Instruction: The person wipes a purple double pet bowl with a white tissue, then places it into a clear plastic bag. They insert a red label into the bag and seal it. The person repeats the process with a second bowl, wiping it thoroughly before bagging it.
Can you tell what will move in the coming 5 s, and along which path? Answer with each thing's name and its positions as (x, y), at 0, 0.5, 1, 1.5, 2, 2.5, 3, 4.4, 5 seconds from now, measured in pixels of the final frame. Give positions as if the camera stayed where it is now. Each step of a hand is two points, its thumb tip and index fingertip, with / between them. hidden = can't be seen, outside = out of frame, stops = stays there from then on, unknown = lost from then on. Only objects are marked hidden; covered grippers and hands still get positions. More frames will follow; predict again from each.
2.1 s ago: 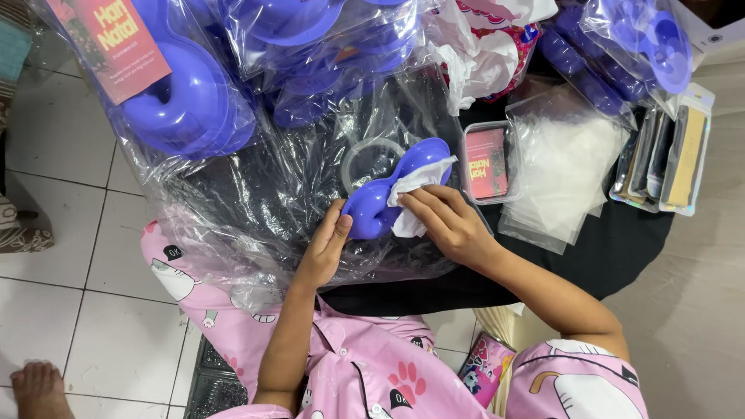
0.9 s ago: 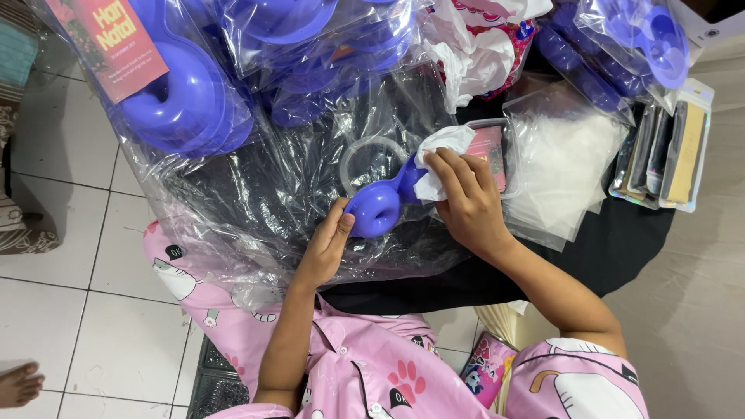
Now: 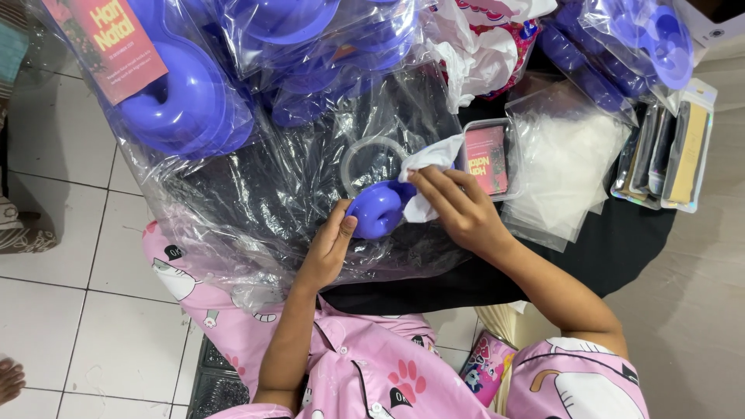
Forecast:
purple double bowl: (391, 198) (388, 186) (371, 171) (376, 177) (386, 184) (390, 180) stops
crumpled white tissue: (426, 177) (412, 193) (424, 183) (420, 197) (439, 171) stops
clear plastic bag: hidden hidden hidden hidden hidden (563, 166) (537, 162) (393, 193) (410, 257)
left hand: (349, 218)/(368, 218) (340, 214)/(353, 194) (319, 219)/(320, 190) (313, 223)/(324, 199) (326, 222)/(331, 197) (343, 213)/(343, 177) (351, 222)/(350, 193) (396, 234)/(395, 208) (389, 237)/(389, 218)
right hand: (430, 190)/(410, 175) (407, 207)/(390, 190) (421, 193)/(409, 175) (405, 201)/(417, 175) (486, 139)/(488, 139) (530, 123)/(531, 105) (615, 188)/(616, 198) (413, 213)/(408, 205) (539, 150)/(532, 150)

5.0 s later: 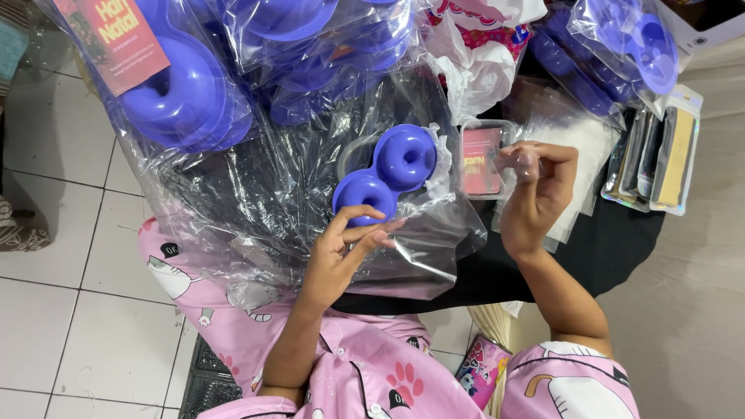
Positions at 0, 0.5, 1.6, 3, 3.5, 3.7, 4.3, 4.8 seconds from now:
purple double bowl: (385, 178) (385, 178) (383, 180) (451, 198) (436, 219) (440, 223) (423, 248) (400, 242)
clear plastic bag: (407, 254) (407, 262) (334, 274) (345, 280) (347, 285) (352, 285) (368, 288) (372, 282)
left hand: (387, 234)/(387, 216) (396, 265)/(388, 209) (357, 256)/(363, 216) (367, 240)/(368, 199) (389, 260)/(392, 211) (390, 262)/(394, 211) (406, 278)/(411, 216) (401, 267)/(392, 203)
right hand: (533, 151)/(526, 150) (411, 222)/(400, 221) (419, 186)/(401, 161) (489, 165)/(497, 160) (463, 185)/(465, 173) (461, 185)/(460, 173) (432, 210)/(427, 193) (435, 219)/(438, 206)

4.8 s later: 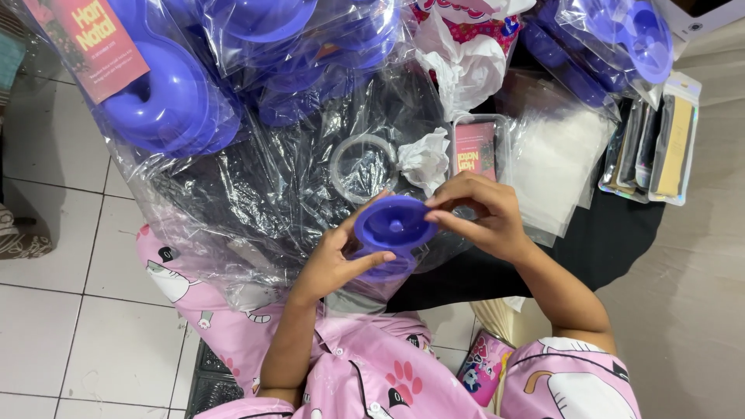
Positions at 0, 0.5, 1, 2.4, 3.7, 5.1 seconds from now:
purple double bowl: (391, 239) (372, 254) (368, 257) (373, 250) (381, 226) (417, 248)
clear plastic bag: (367, 279) (367, 306) (358, 302) (369, 287) (368, 249) (375, 269)
left hand: (396, 264)/(385, 200) (369, 276)/(382, 222) (355, 270)/(382, 227) (367, 269)/(352, 187) (350, 213)/(365, 196) (383, 281)/(388, 239)
right hand: (428, 215)/(431, 201) (413, 234)/(395, 208) (404, 244)/(398, 229) (432, 245)/(433, 232) (427, 207)/(432, 201) (428, 194)/(416, 192)

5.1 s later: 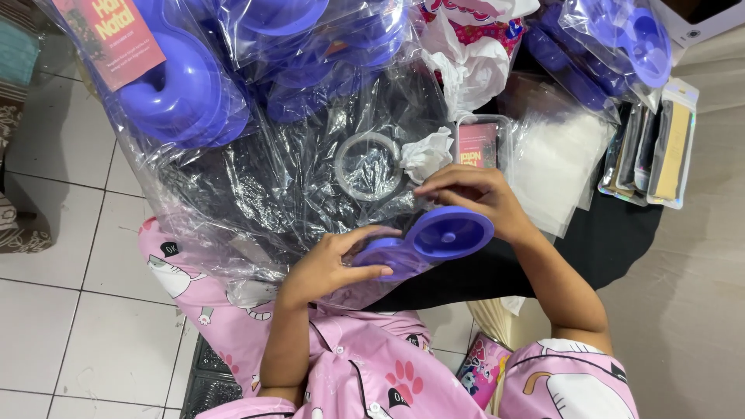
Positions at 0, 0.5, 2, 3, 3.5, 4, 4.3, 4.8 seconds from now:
purple double bowl: (420, 246) (413, 226) (402, 259) (366, 190) (386, 197) (398, 239) stops
clear plastic bag: (378, 265) (386, 254) (418, 243) (366, 194) (386, 199) (410, 237) stops
red Hari Natal label: (477, 145) (477, 145) (477, 145) (481, 145) (501, 141) (519, 189) (488, 203) (439, 226)
left hand: (387, 277)/(391, 236) (396, 262)/(393, 219) (364, 278)/(421, 248) (372, 239)/(352, 181) (369, 249)/(354, 184) (366, 269)/(379, 213) (367, 268)/(383, 214) (369, 272)/(384, 210)
right hand: (432, 192)/(420, 190) (443, 185)/(438, 179) (497, 206)/(495, 201) (477, 157)/(487, 140) (506, 146)/(503, 117) (512, 184)/(503, 170) (519, 202)/(490, 166) (480, 222)/(465, 197)

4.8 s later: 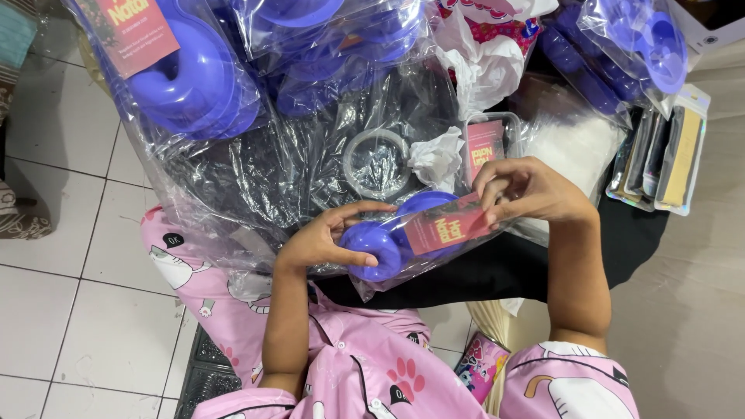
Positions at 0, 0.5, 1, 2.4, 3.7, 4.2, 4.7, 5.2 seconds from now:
purple double bowl: (403, 237) (402, 239) (403, 241) (425, 211) (425, 213) (431, 243) (423, 243) (452, 198)
clear plastic bag: (417, 235) (414, 237) (413, 241) (431, 209) (428, 211) (431, 241) (423, 241) (452, 198)
red Hari Natal label: (448, 225) (425, 238) (414, 248) (422, 228) (425, 232) (437, 225) (447, 219) (456, 214)
left hand: (375, 269)/(392, 206) (377, 265)/(393, 203) (378, 268)/(397, 205) (397, 214)/(381, 170) (412, 202)/(416, 181) (438, 259)/(409, 232) (430, 269)/(416, 227) (418, 255)/(398, 173)
right hand: (488, 222)/(473, 197) (474, 230)/(462, 218) (474, 242)/(453, 241) (493, 189)/(526, 169) (488, 186)/(483, 179) (483, 242)/(488, 243) (429, 256)/(427, 228) (468, 210)/(475, 202)

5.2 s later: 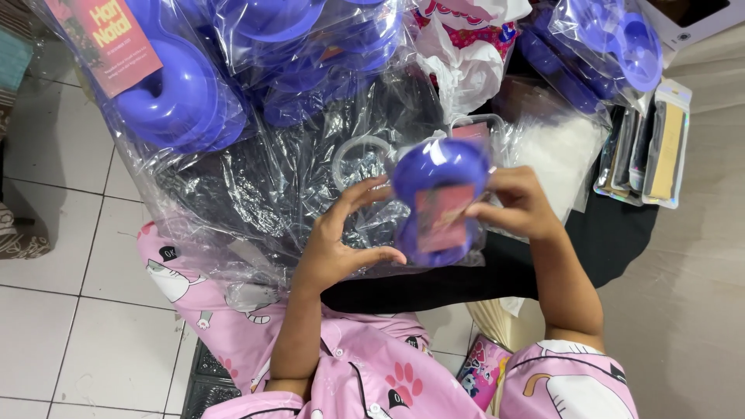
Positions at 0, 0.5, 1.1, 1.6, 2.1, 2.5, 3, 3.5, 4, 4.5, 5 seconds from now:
purple double bowl: (439, 203) (611, 37) (609, 46) (614, 31) (607, 32) (605, 31) (607, 24) (616, 21) (610, 32) (607, 42) (601, 33)
clear plastic bag: (439, 203) (611, 37) (609, 46) (614, 31) (607, 32) (605, 31) (607, 24) (616, 21) (610, 32) (607, 42) (601, 33)
red Hari Natal label: (443, 218) (644, 27) (639, 34) (641, 20) (633, 17) (631, 18) (631, 13) (643, 11) (635, 32) (633, 40) (634, 24)
left hand: (406, 260)/(383, 180) (385, 229)/(383, 196) (382, 233)/(382, 200) (383, 237)/(385, 206) (385, 237)/(386, 206) (385, 237)/(386, 207) (383, 239)/(387, 211) (383, 242)/(386, 211) (386, 286)/(404, 239) (384, 279)/(404, 241) (387, 278)/(410, 240)
right hand: (455, 214)/(462, 205) (631, 85)/(624, 74) (626, 78)/(612, 83) (632, 83)/(608, 68) (618, 79)/(590, 71) (570, 87)/(586, 59) (538, 106)/(578, 56) (577, 106)/(610, 57) (563, 111)/(581, 71) (576, 83)/(604, 61) (611, 66)/(612, 34)

